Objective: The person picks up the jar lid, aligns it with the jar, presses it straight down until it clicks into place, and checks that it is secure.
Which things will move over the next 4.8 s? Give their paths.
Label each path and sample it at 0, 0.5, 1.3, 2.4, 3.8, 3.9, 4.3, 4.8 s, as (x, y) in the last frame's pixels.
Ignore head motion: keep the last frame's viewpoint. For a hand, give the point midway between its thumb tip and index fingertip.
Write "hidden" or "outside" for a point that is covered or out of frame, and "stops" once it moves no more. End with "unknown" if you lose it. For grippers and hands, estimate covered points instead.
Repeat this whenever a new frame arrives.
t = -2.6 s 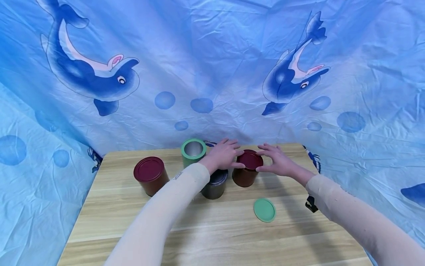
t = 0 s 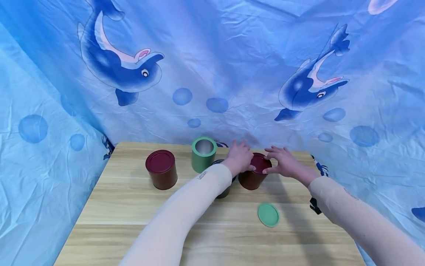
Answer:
green round jar lid: (268, 215) (268, 215) (268, 215) (269, 213) (261, 221) stops
left hand: (250, 164) (254, 163) (268, 202) (258, 221) (255, 222) stops
right hand: (261, 167) (265, 162) (277, 200) (271, 217) (262, 225) stops

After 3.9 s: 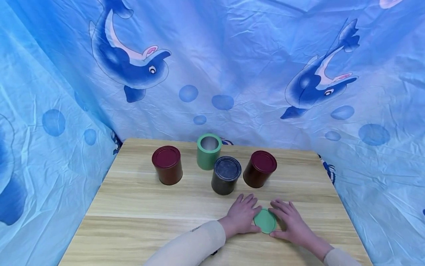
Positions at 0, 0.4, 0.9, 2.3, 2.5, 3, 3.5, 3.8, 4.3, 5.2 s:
green round jar lid: (265, 221) (265, 221) (265, 221) (265, 227) (262, 225) (248, 205) (232, 177) (226, 167) (219, 156) (212, 143)
left hand: (259, 221) (258, 222) (257, 222) (256, 228) (253, 227) (238, 207) (222, 179) (215, 168) (209, 157) (204, 144)
right hand: (266, 224) (267, 224) (266, 225) (267, 231) (265, 230) (252, 209) (236, 180) (228, 169) (222, 157) (214, 144)

